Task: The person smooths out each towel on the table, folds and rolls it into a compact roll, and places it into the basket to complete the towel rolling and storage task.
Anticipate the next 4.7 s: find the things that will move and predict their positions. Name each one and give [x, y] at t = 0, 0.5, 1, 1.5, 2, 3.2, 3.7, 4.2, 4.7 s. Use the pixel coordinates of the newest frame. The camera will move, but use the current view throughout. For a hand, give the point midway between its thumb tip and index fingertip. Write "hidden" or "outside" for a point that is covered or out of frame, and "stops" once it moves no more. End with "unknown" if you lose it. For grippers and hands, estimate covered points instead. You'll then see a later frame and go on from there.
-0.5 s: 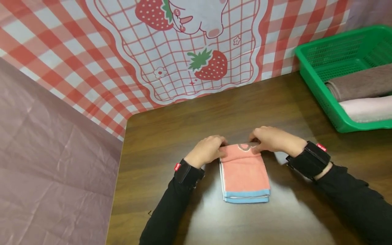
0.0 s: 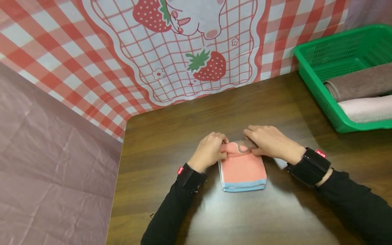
coral towel with blue trim: [242, 164] [239, 156] [238, 158] [238, 158] [236, 152] [236, 156] [236, 155] [241, 157] [283, 158]
left hand: [229, 149] [231, 148] [229, 152] [228, 150] [227, 151] [234, 155] [236, 156] [239, 159] [280, 160]
right hand: [253, 146] [252, 145] [251, 153] [251, 152] [251, 150] [244, 155] [246, 157] [254, 159] [300, 161]

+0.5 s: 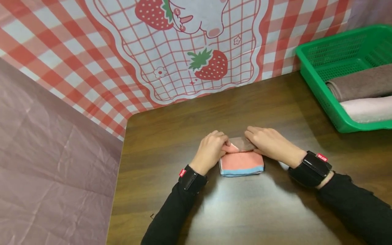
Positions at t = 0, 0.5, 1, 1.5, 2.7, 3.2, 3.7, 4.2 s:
coral towel with blue trim: [241, 155] [239, 158] [239, 157] [237, 151] [237, 155] [237, 154] [242, 156] [284, 158]
left hand: [232, 148] [230, 151] [229, 149] [228, 151] [236, 155] [237, 155] [241, 159] [281, 160]
right hand: [254, 145] [252, 152] [253, 152] [252, 150] [245, 154] [247, 156] [256, 158] [302, 161]

